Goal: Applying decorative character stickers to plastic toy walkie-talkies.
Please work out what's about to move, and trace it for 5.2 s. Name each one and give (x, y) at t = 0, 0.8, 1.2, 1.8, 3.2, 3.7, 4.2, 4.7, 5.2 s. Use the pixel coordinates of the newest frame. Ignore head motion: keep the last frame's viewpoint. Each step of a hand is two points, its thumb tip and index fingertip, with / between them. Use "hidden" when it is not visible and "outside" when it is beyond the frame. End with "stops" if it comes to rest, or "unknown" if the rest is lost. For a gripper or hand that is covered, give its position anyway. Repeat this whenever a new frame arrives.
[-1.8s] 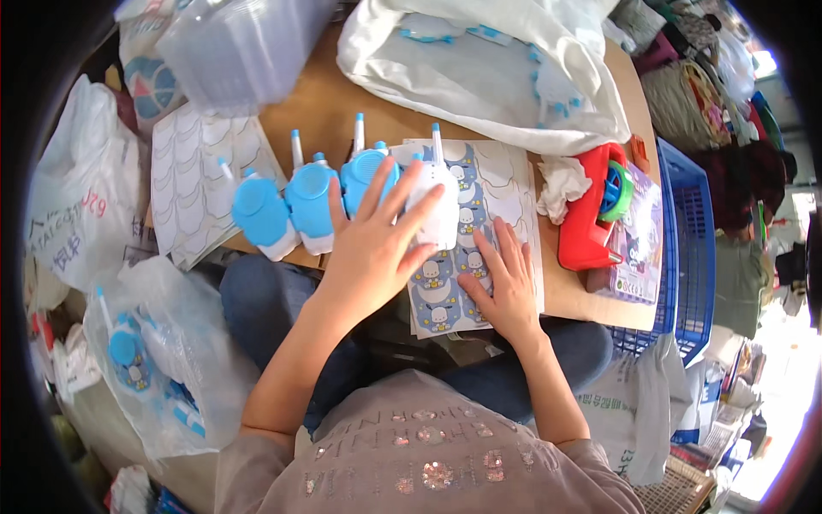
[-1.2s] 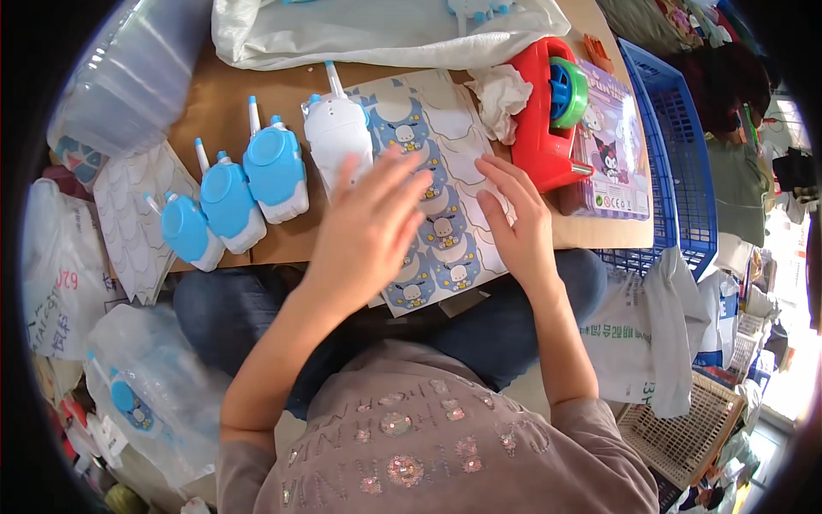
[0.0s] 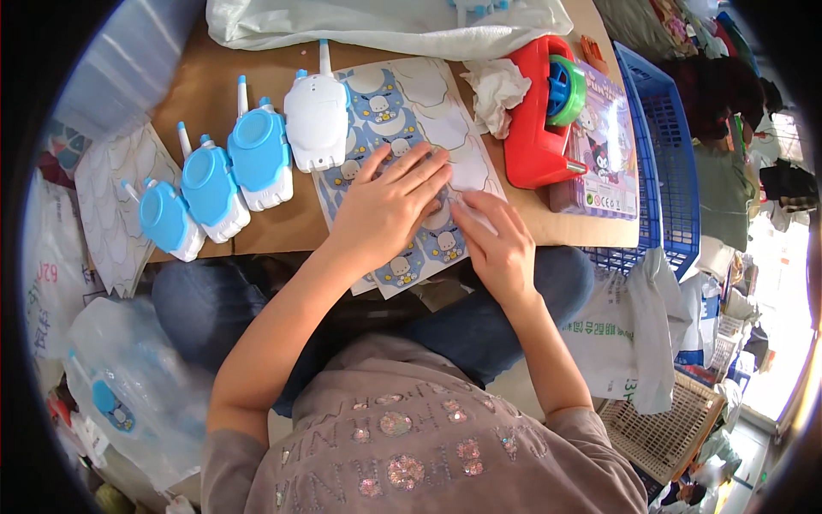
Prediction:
blue and white toy walkie-talkie: (316, 121) (316, 121) (316, 121) (316, 121) (367, 171) (372, 194) (371, 198) (369, 206) (369, 205)
sheet of blue cartoon dog stickers: (405, 173) (417, 169) (424, 169) (402, 157) (393, 165) stops
blue cartoon dog sticker: (446, 243) (451, 237) (422, 275) (476, 126) (460, 100) (476, 141) (419, 233) (391, 231) (389, 229)
left hand: (427, 203)/(447, 171) (437, 204)/(456, 183) (450, 208)/(460, 189) (433, 212)/(443, 182) (371, 243)/(348, 161) (372, 263)/(310, 166) (379, 259)/(304, 163) (374, 270)/(298, 171) unknown
right hand: (464, 227)/(457, 207) (449, 269)/(463, 238) (416, 293)/(425, 265) (468, 176)/(466, 133) (393, 187)/(460, 116) (463, 203)/(487, 160) (426, 230)/(439, 209) (397, 216)/(413, 199) (393, 213)/(409, 196)

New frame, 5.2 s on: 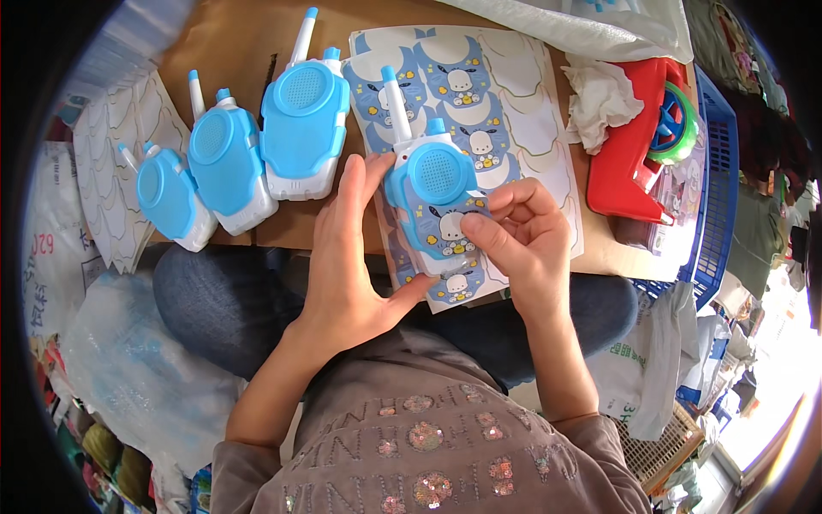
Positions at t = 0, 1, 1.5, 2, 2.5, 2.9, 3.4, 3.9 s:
blue and white toy walkie-talkie: (436, 202) (437, 201) (437, 201) (438, 200) (435, 198) (434, 199) (441, 211) (409, 220)
blue cartoon dog sticker: (450, 229) (448, 228) (447, 228) (447, 227) (445, 226) (442, 226) (455, 250) (421, 287)
right hand: (468, 222)/(487, 202) (467, 221)/(485, 203) (464, 220)/(483, 204) (465, 218)/(483, 202) (458, 215)/(478, 199) (467, 244)/(494, 176) (437, 288)/(480, 152) (439, 259)/(456, 174)

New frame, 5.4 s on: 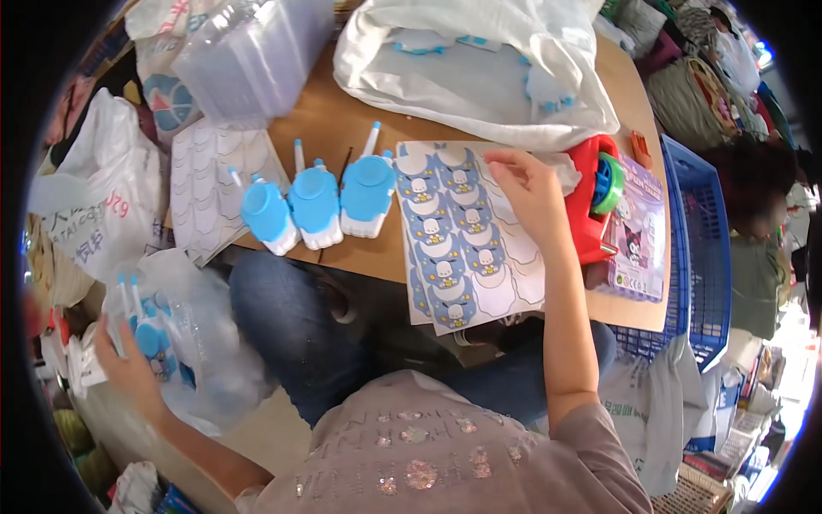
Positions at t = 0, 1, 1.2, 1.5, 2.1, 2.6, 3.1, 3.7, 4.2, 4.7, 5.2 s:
blue and white toy walkie-talkie: (367, 195) (367, 195) (367, 195) (367, 195) (367, 195) (370, 195) (428, 243) stops
blue cartoon dog sticker: (485, 260) (485, 260) (485, 260) (485, 260) (479, 233) (470, 171) (436, 255) stops
left hand: (115, 326)/(102, 318) (471, 229)/(481, 212) (469, 232)/(481, 208) (478, 283)/(469, 204) (468, 279)/(454, 201) (357, 241)/(358, 143) (426, 297)/(390, 200) (425, 296)/(381, 201) unknown
right hand: (494, 168)/(488, 156) (496, 244)/(494, 226) (500, 264)/(493, 247) (503, 250)/(519, 215) (503, 232)/(503, 224) (496, 224)/(498, 189) (453, 251)/(459, 243) stops

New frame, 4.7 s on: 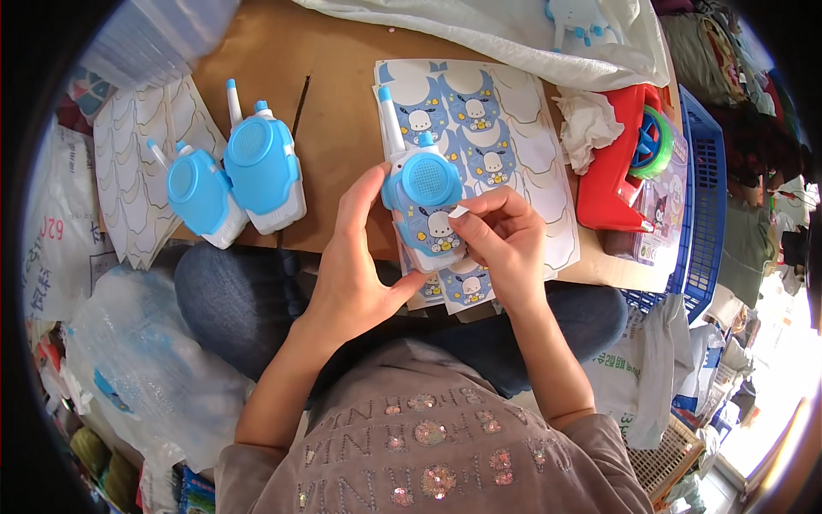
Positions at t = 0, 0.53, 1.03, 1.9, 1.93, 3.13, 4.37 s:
blue and white toy walkie-talkie: (426, 207) (426, 207) (425, 207) (450, 270) (453, 274) (294, 478) (131, 492)
blue cartoon dog sticker: (437, 229) (439, 228) (435, 231) (472, 331) (476, 335) (294, 452) hidden
left hand: (423, 270)/(377, 169) (419, 271)/(411, 197) (419, 271)/(426, 214) (437, 324)/(449, 291) (438, 329)/(450, 297) (344, 468)/(188, 427) (296, 296)/(326, 258)
right hand: (455, 219)/(460, 210) (455, 217)/(462, 206) (452, 218)/(454, 206) (466, 295)/(471, 172) (475, 290)/(475, 172) (401, 353)/(328, 283) (516, 111)/(512, 93)

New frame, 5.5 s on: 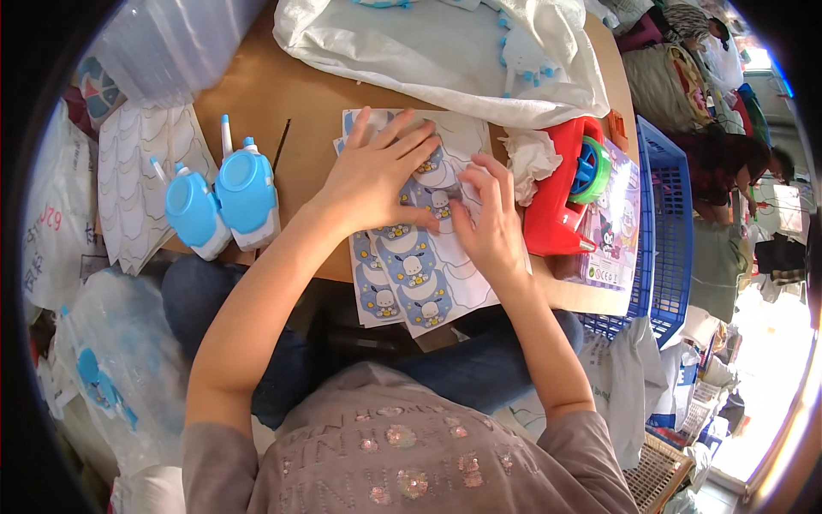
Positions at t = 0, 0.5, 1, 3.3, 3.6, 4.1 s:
blue cartoon dog sticker: (439, 202) (429, 208) (450, 134) (410, 96) (442, 90) (423, 54)
left hand: (426, 216)/(436, 140) (426, 232)/(422, 126) (412, 169)/(396, 120) (387, 132)/(381, 124) (396, 212)/(401, 195) (411, 234)/(421, 207)
right hand: (453, 207)/(461, 166) (446, 213)/(451, 205) (439, 179)/(477, 125) (417, 174)/(414, 122) (420, 164)/(446, 108) (422, 153)/(436, 81)

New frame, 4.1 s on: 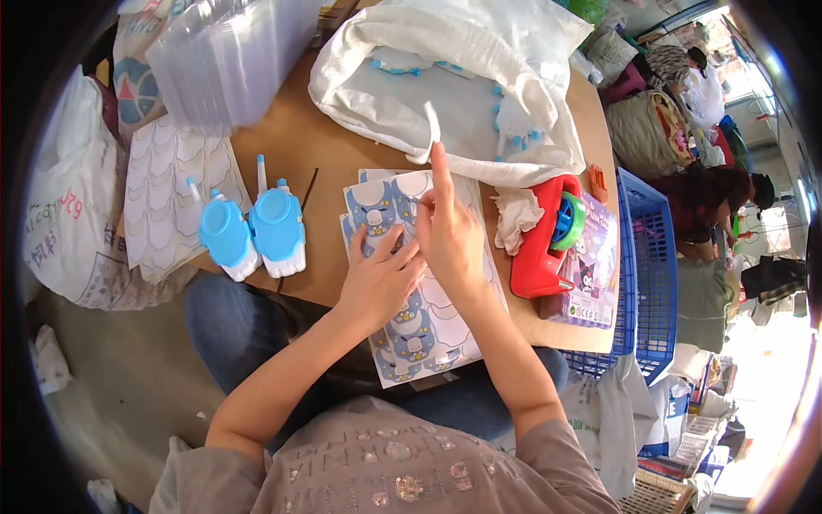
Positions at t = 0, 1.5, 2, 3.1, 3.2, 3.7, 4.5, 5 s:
blue and white toy walkie-talkie: (279, 231) (334, 271) (333, 270) (333, 270) (333, 270) (334, 271) (332, 274) (336, 298)
blue cartoon dog sticker: (432, 126) (439, 192) (417, 190) (409, 191) (409, 191) (408, 191) (405, 171) (414, 179)
blue cartoon dog sticker: hidden (375, 293) (358, 297) (357, 297) (357, 297) (355, 296) (353, 302) (351, 325)
left hand: (413, 278)/(422, 256) (358, 323)/(282, 233) (361, 325)/(274, 234) unknown
right hand: (425, 209)/(441, 149) (379, 280)/(447, 219) (362, 282)/(430, 217) (360, 282)/(424, 216) (359, 282)/(425, 216) (360, 284)/(418, 215) (340, 321)/(420, 199) (364, 305)/(431, 207)

